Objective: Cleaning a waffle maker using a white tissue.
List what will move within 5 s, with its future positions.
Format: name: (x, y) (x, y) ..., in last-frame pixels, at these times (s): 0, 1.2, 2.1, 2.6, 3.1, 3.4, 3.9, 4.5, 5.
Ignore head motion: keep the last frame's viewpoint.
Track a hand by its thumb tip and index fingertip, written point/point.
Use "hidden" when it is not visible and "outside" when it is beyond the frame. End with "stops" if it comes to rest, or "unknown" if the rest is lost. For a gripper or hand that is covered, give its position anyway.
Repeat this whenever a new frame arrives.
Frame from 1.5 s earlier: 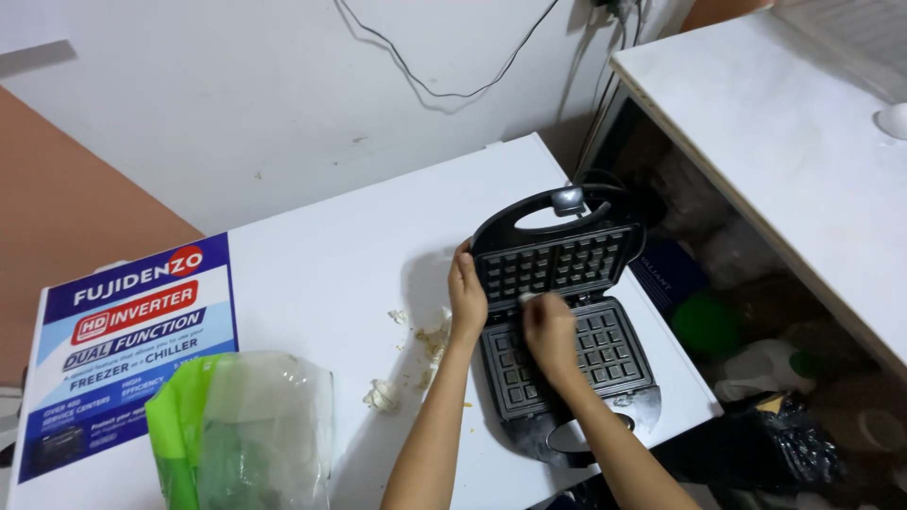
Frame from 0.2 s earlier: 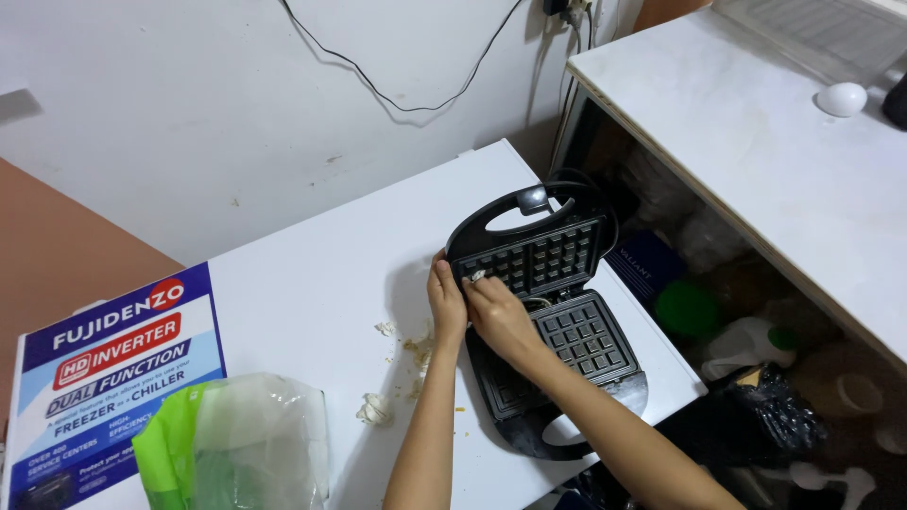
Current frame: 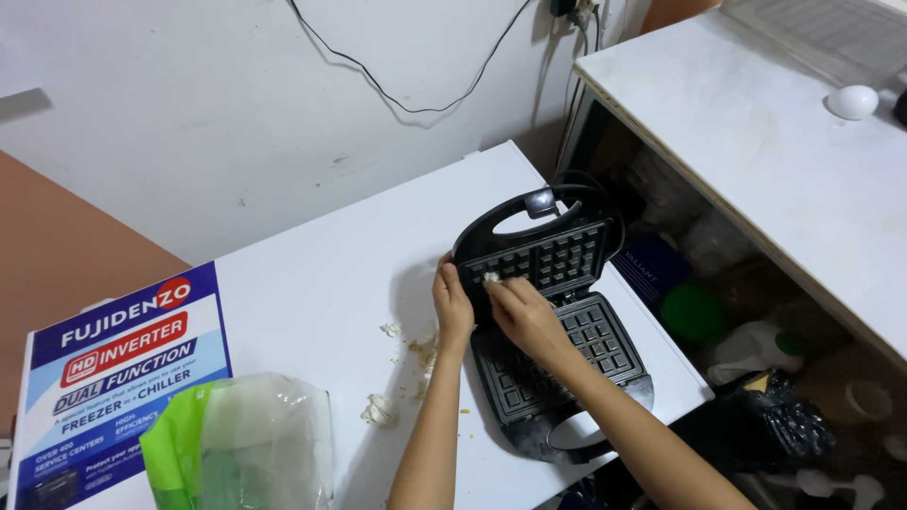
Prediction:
crumpled white tissue: (490, 279) (503, 276) (488, 276) (541, 270) (493, 287) (514, 282) (496, 290) (481, 301) (535, 289)
right hand: (495, 302)/(489, 283) (513, 291)/(504, 271) (496, 298)/(488, 277) (538, 288)/(539, 271) (493, 313)/(490, 291) (518, 300)/(515, 283) (497, 312)/(492, 288) (491, 322)/(485, 304) (549, 299)/(547, 289)

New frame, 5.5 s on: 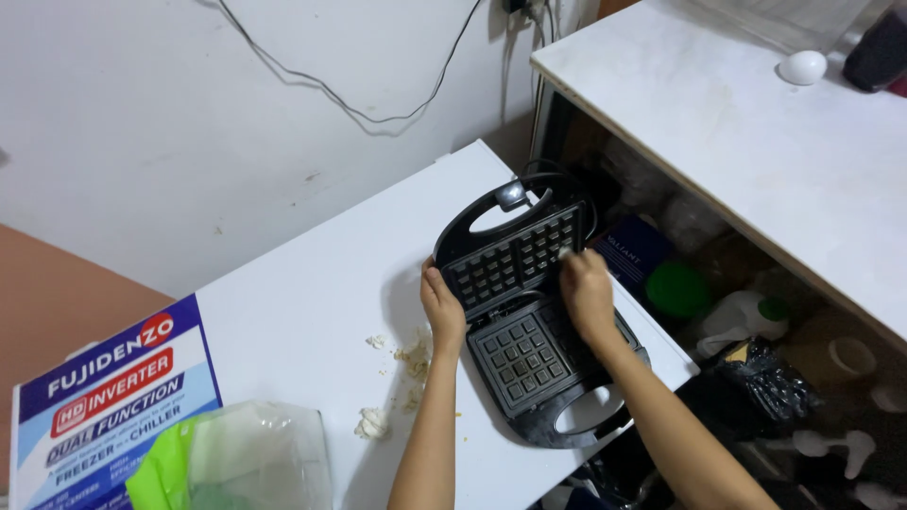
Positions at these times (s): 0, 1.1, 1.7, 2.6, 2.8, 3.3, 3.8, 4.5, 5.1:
crumpled white tissue: (565, 254) (583, 254) (547, 267) (541, 262) (582, 246) (584, 245) (565, 251) (581, 242) (540, 248)
black waffle maker: (526, 295) (535, 306) stops
right hand: (565, 270)/(567, 259) (593, 262)/(594, 254) (546, 281)/(547, 270) (545, 264)/(547, 259) (584, 249)/(586, 246) (583, 245)/(588, 243) (568, 252)/(572, 248) (586, 240)/(592, 239) (550, 246)/(554, 241)

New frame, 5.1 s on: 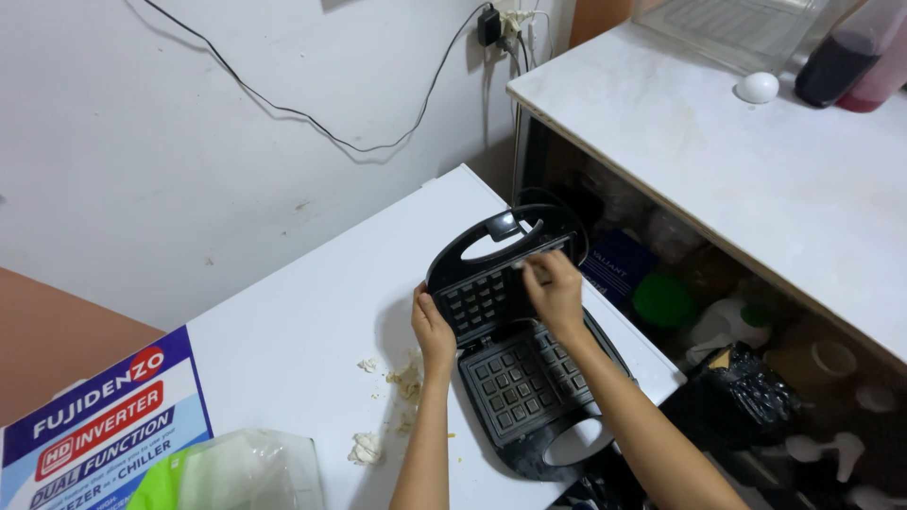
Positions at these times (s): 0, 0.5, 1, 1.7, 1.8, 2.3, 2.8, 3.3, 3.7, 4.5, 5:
crumpled white tissue: (519, 265) (506, 270) (525, 260) (543, 262) (519, 268) (518, 321) (697, 366) (838, 428) (694, 354) (585, 291) (649, 307)
left hand: (423, 292)/(432, 276) (422, 296)/(429, 281) (423, 295)/(429, 279) (431, 310)/(437, 291) (438, 319)/(439, 303) (436, 321)/(430, 309) (606, 338)/(603, 324) (735, 390)/(743, 374) (615, 342)/(620, 327) (461, 338)/(464, 329) (573, 338)/(581, 334)
right hand: (528, 263)/(532, 258) (508, 272)/(511, 268) (526, 262)/(527, 258) (551, 275)/(549, 262) (526, 287)/(525, 274) (529, 325)/(527, 318) (716, 370)/(700, 366) (857, 443)/(842, 430) (715, 361)/(699, 354) (596, 288)/(586, 285) (669, 311)/(654, 306)

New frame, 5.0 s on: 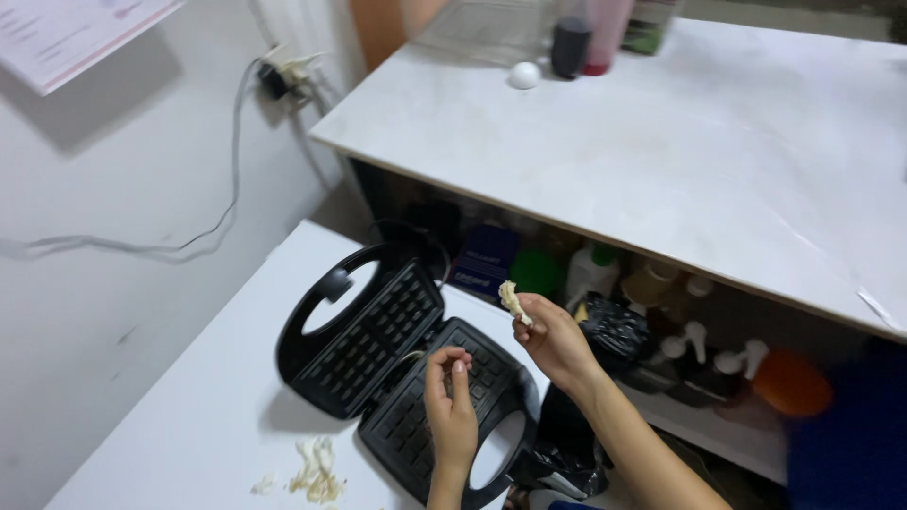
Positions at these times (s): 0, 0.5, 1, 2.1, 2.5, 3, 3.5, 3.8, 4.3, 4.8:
crumpled white tissue: (513, 302) (683, 340) (672, 348) (426, 271) (417, 273) (444, 309) (387, 375) (436, 314) (401, 355) (396, 355)
left hand: (459, 362)/(465, 354) (576, 358)/(582, 349) (559, 360)/(565, 352) (309, 390)/(287, 375) (305, 385)/(304, 367) stops
right hand: (530, 299)/(517, 299) (699, 347)/(685, 341) (691, 357)/(677, 350) (430, 284)/(428, 275) (422, 286)/(418, 273) (447, 324)/(448, 318) (401, 376)/(397, 371) (435, 321)/(438, 318) (422, 349)/(413, 348) (409, 364)/(403, 355)

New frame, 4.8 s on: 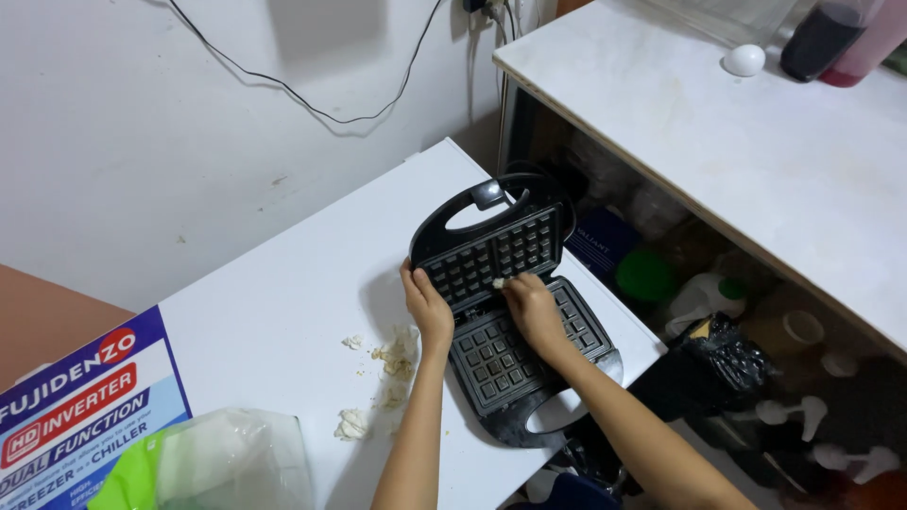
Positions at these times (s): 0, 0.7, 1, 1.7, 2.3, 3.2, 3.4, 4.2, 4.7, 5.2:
crumpled white tissue: (499, 283) (476, 304) (448, 311) (484, 279) (490, 240) (518, 220) (452, 259) (804, 373) (655, 310) (530, 215)
black waffle maker: (506, 295) (508, 298) (506, 298) (504, 297) (498, 303) (493, 313) (504, 296) (519, 292) (531, 288) (487, 307)
left hand: (418, 269)/(416, 254) (428, 292)/(429, 290) (423, 292)/(430, 284) (401, 276)/(399, 256) (411, 237)/(428, 238) (396, 250)/(411, 255) (403, 252)/(415, 250) (648, 326)/(648, 308) (534, 283)/(542, 275) (394, 245)/(401, 237)
right hand: (507, 296)/(505, 287) (487, 312)/(482, 306) (463, 322)/(456, 314) (483, 284)/(473, 277) (496, 248)/(494, 238) (524, 226)/(518, 217) (468, 265)/(462, 253) (803, 374)/(792, 365) (663, 310)/(652, 308) (527, 220)/(525, 215)

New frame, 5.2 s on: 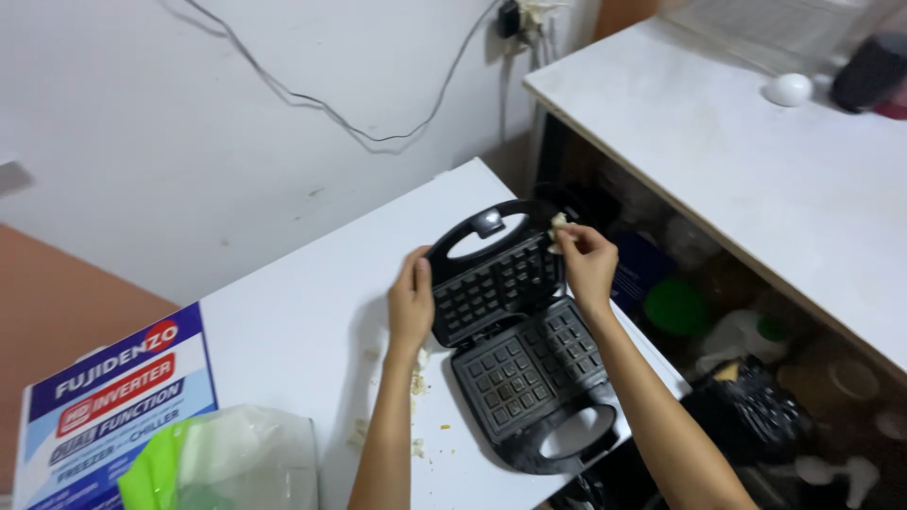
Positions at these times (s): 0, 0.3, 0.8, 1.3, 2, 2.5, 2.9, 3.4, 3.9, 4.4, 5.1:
crumpled white tissue: (558, 229) (478, 269) (533, 230) (553, 226) (534, 236) (554, 221) (521, 251) (514, 252) (533, 241) (520, 247) (527, 242)
left hand: (422, 260)/(429, 251) (419, 264)/(428, 259) (426, 267)/(435, 263) (427, 268)/(435, 263) (423, 269)/(431, 265) (418, 271)/(426, 267) (422, 269)/(432, 267) stops
right hand: (555, 235)/(554, 230) (494, 265)/(496, 261) (531, 238)/(533, 234) (553, 230)/(558, 225) (529, 236)/(548, 223) (546, 225)/(543, 194) (531, 244)/(531, 233) (533, 242)/(534, 238) (537, 238)/(536, 235) (522, 246)/(524, 244) (532, 245)/(529, 238)

